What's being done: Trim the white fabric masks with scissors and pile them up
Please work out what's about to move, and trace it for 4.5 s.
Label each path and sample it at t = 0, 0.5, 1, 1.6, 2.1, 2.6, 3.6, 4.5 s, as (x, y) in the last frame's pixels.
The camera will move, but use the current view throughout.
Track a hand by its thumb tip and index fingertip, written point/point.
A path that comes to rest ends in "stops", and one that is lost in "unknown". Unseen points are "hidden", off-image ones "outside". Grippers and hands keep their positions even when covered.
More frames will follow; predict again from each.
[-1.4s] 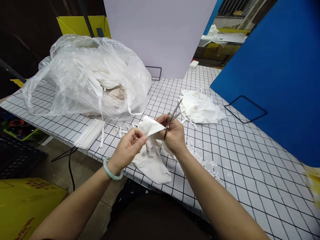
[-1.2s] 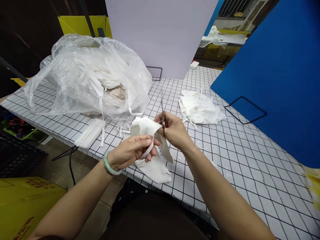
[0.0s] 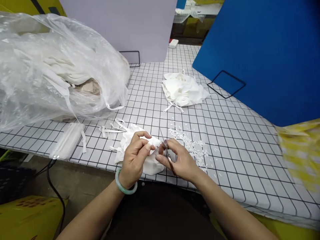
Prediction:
metal scissors: (166, 146) (174, 158) (165, 150) (171, 154) (172, 160) (171, 159) (204, 149) (175, 143)
white fabric mask: (145, 141) (151, 141) (147, 137) (149, 137) (151, 138) (152, 138) (157, 135) (149, 139)
left hand: (149, 143)/(154, 152) (163, 150)/(165, 159) (154, 150)/(159, 155) (157, 145)/(163, 154) (162, 152)/(168, 162) (165, 154)/(171, 163) (177, 146)/(183, 153) (151, 138)/(156, 145)
right hand: (153, 158)/(160, 156) (164, 167)/(176, 169) (152, 157)/(153, 146) (158, 163)/(165, 163) (164, 174)/(183, 175) (165, 171)/(183, 174) (183, 155)/(186, 149) (158, 146)/(160, 146)

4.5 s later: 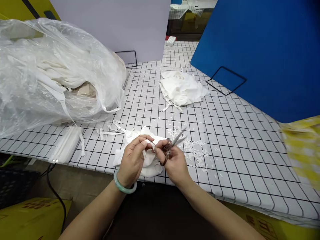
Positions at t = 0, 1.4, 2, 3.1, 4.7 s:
metal scissors: (171, 145) (169, 160) (169, 161) (174, 123) hidden
white fabric mask: (145, 141) (150, 143) (151, 143) (131, 147) (180, 50)
left hand: (147, 140)/(152, 147) (165, 159)/(160, 167) (166, 159)/(161, 165) (94, 144)/(101, 144) (184, 13)/(181, 3)
right hand: (154, 148)/(157, 148) (164, 178)/(175, 169) (165, 177)/(179, 169) (142, 142)/(148, 140) unknown

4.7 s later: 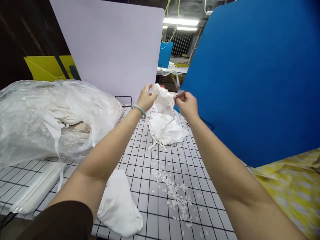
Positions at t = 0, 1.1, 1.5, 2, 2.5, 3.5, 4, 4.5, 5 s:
metal scissors: hidden (135, 181) (136, 179) (143, 176) (151, 206) (154, 213) (180, 213) (172, 208) (135, 190)
white fabric mask: (165, 103) (160, 115) stops
white fabric mask: (119, 205) (119, 205) (117, 203) (125, 212) (132, 217) (118, 205) (123, 205) (127, 211) (119, 205)
left hand: (160, 95)/(159, 89) (111, 172)/(111, 172) (119, 174)/(116, 175) (127, 199)/(131, 206) (134, 195)/(141, 207) (145, 205)/(149, 218) (169, 204)/(171, 215) (111, 183)/(119, 182) (115, 184)/(112, 187)

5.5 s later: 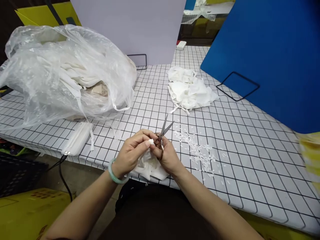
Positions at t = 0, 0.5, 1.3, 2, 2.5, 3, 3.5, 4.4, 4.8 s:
metal scissors: (162, 135) (167, 143) (172, 160) (173, 160) (200, 160) (158, 167) (193, 93) (123, 112) (149, 114)
white fabric mask: (150, 163) (157, 164) (162, 165) (162, 167) (162, 164) (152, 157) (184, 80) stops
bunch of white fabric masks: hidden hidden hidden hidden hidden hidden hidden (78, 76) (124, 129)
left hand: (150, 141)/(153, 149) (155, 140)/(160, 148) (159, 150)/(166, 154) (163, 152)/(170, 160) (185, 149)/(188, 158) (151, 163)/(158, 155) (168, 109)/(175, 102) (84, 74)/(78, 70) (145, 151)/(145, 141)
right hand: (147, 145)/(154, 141) (155, 153)/(162, 149) (163, 171)/(178, 173) (164, 170)/(181, 176) (189, 166)/(193, 171) (162, 173)/(162, 169) (179, 96)/(187, 99) (114, 116)/(121, 117) (140, 113)/(146, 116)

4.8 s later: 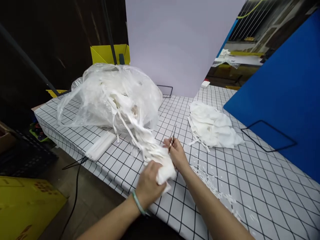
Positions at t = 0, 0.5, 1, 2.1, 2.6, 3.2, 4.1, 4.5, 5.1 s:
metal scissors: (172, 141) (180, 171) (189, 158) (288, 60) (187, 136) (171, 152) (180, 176) (201, 196) (209, 213)
bunch of white fabric masks: (153, 152) (157, 168) (132, 135) stops
white fabric mask: hidden hidden (160, 156) (194, 117) (150, 174) (148, 178) (153, 180) (157, 179) (171, 180)
left hand: (160, 177)/(163, 167) (159, 183)/(162, 160) (149, 158)/(152, 160) (167, 147)/(158, 131) (151, 152)/(151, 158) (155, 163)/(150, 164) (170, 172)/(176, 184) (188, 183)/(191, 198) (203, 196)/(204, 214)
right hand: (164, 138)/(167, 142) (171, 168)/(176, 165) (175, 164)/(179, 162) (228, 74)/(218, 89) (174, 138)/(182, 138) (161, 155)/(168, 153) (167, 176)/(174, 176) (187, 206)/(192, 196) (200, 223)/(216, 234)

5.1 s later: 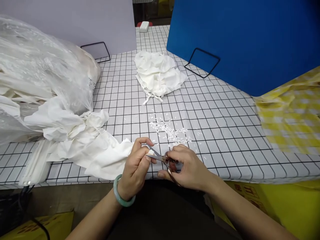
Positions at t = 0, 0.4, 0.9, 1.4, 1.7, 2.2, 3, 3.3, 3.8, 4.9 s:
metal scissors: (162, 159) (162, 158) (162, 159) (181, 154) (188, 154) (169, 157) (167, 160) (167, 158) (174, 141) (138, 125)
white fabric mask: (114, 159) (115, 158) (116, 159) (128, 158) (123, 160) (110, 162) (119, 159) (121, 157) (139, 159) (122, 152)
left hand: (148, 153)/(155, 165) (150, 154)/(156, 165) (152, 156)/(159, 167) (168, 150)/(171, 161) (170, 155)/(175, 167) (147, 153)/(154, 165) (158, 157)/(162, 171) (159, 154)/(163, 169) (128, 142)/(135, 145) (120, 157)/(129, 159)
right hand: (157, 172)/(170, 170) (156, 171)/(172, 170) (156, 170)/(174, 171) (173, 161)/(186, 167) (167, 167)/(169, 154) (156, 169)/(166, 164) (159, 171)/(180, 172) (160, 165)/(179, 170) (155, 153)/(161, 149) (121, 138)/(128, 134)

